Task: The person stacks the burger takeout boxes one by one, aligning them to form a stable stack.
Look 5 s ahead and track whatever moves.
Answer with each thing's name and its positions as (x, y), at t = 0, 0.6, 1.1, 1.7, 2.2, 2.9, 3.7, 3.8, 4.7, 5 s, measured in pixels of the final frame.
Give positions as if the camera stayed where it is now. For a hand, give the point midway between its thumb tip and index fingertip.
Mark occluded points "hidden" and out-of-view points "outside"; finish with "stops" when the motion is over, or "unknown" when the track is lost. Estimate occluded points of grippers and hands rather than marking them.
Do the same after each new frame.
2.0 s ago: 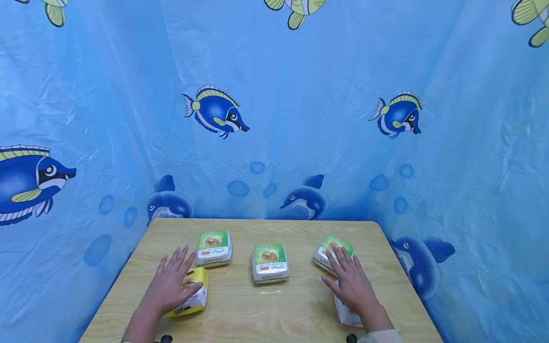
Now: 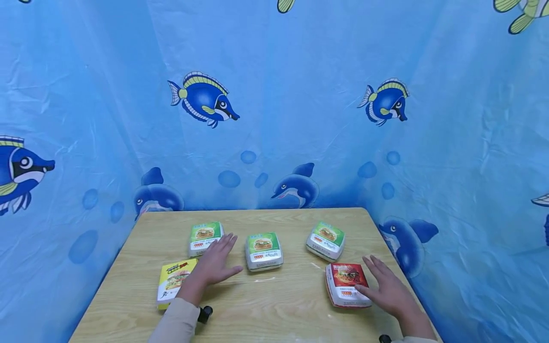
red and white burger box: (347, 285) (347, 285) (348, 284) (346, 280) (346, 280) (340, 280) (331, 273) (326, 274) (304, 255) (295, 253)
left hand: (243, 251) (258, 251) (259, 251) (261, 252) (262, 252) (257, 253) (255, 254) (255, 254) (260, 258) (259, 258)
right hand: (364, 272) (356, 281) (355, 288) (350, 286) (350, 289) (348, 288) (342, 277) (338, 277) (313, 257) (304, 254)

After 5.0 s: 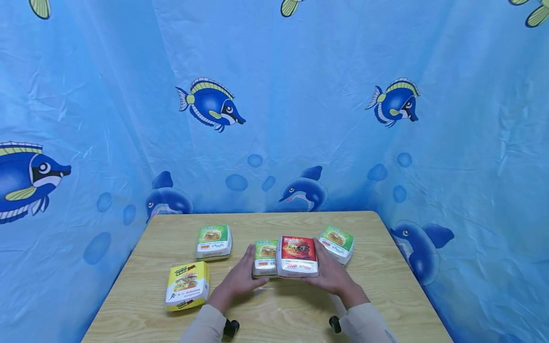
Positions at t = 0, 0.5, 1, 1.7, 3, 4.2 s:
red and white burger box: (298, 256) (287, 247) (282, 243) (275, 244) (273, 246) (272, 248)
right hand: (311, 258) (301, 249) (295, 244) (288, 245) (286, 246) (289, 254)

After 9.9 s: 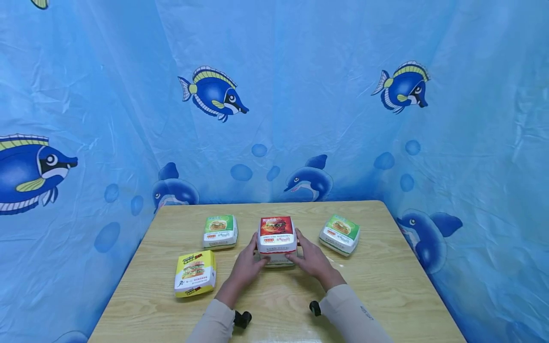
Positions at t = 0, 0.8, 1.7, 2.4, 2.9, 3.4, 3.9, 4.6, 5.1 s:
green and white burger box: (340, 234) (340, 234) (340, 234) (338, 235) (338, 237) (336, 240) (333, 242) (327, 241) (327, 240)
right hand: (295, 242) (303, 243) (339, 237) (350, 237) (350, 241) (349, 243) (345, 245) stops

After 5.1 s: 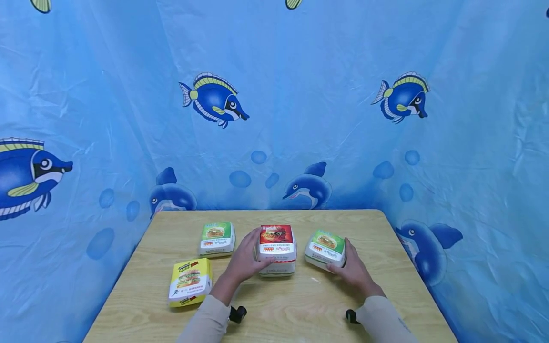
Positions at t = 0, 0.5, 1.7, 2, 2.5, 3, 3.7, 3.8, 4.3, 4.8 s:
green and white burger box: (326, 249) (324, 241) (306, 224) (305, 224) (295, 223) (288, 225) (280, 226) stops
right hand: (341, 251) (340, 243) (322, 225) (320, 225) (311, 223) (305, 225) (295, 226) stops

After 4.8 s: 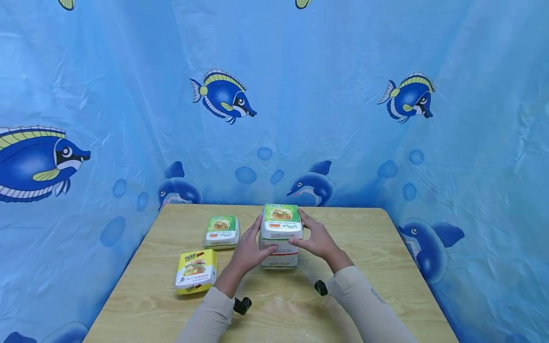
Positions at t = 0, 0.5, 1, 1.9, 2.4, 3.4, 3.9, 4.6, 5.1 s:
left hand: (274, 230) (274, 230) (276, 230) (274, 229) (275, 229) (274, 231) (265, 237) (222, 250) (196, 269)

